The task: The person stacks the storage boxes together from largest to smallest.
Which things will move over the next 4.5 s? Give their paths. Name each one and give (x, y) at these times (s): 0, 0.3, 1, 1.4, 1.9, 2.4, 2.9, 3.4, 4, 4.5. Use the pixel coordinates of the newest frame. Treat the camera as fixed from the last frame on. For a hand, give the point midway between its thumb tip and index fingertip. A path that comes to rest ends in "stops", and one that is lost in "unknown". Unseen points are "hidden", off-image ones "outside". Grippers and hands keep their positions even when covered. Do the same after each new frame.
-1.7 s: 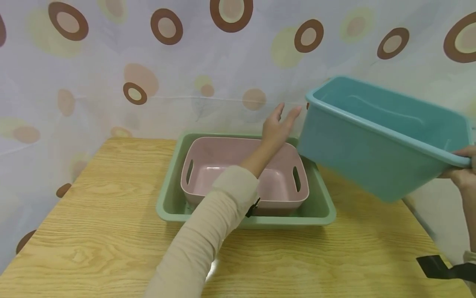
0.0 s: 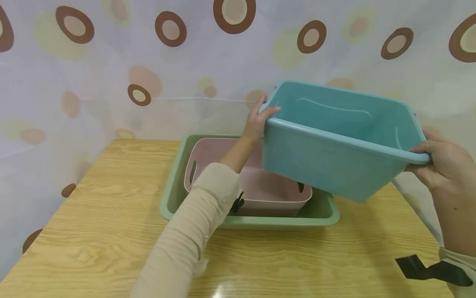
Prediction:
blue plastic storage box: (341, 139) (333, 138) (311, 131) (297, 130) (282, 129) (274, 130) (269, 133) (265, 139) (263, 145) (259, 149)
left hand: (275, 103) (270, 107) (248, 105) (235, 106) (221, 106) (214, 108) (209, 111) (207, 117) (206, 124) (205, 128)

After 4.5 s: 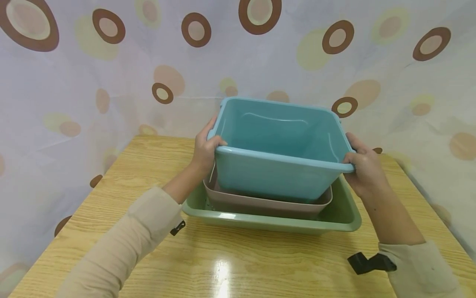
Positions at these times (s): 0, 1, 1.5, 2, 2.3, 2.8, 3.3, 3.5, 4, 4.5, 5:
blue plastic storage box: (279, 150) (274, 155) (273, 158) (272, 160) (272, 160) (271, 162) (271, 162) (271, 162) (271, 162) (271, 162) hidden
left hand: (226, 128) (225, 135) (223, 141) (224, 144) (224, 146) (224, 149) (223, 152) stops
right hand: (347, 147) (338, 155) (336, 158) (333, 162) (332, 162) (330, 165) stops

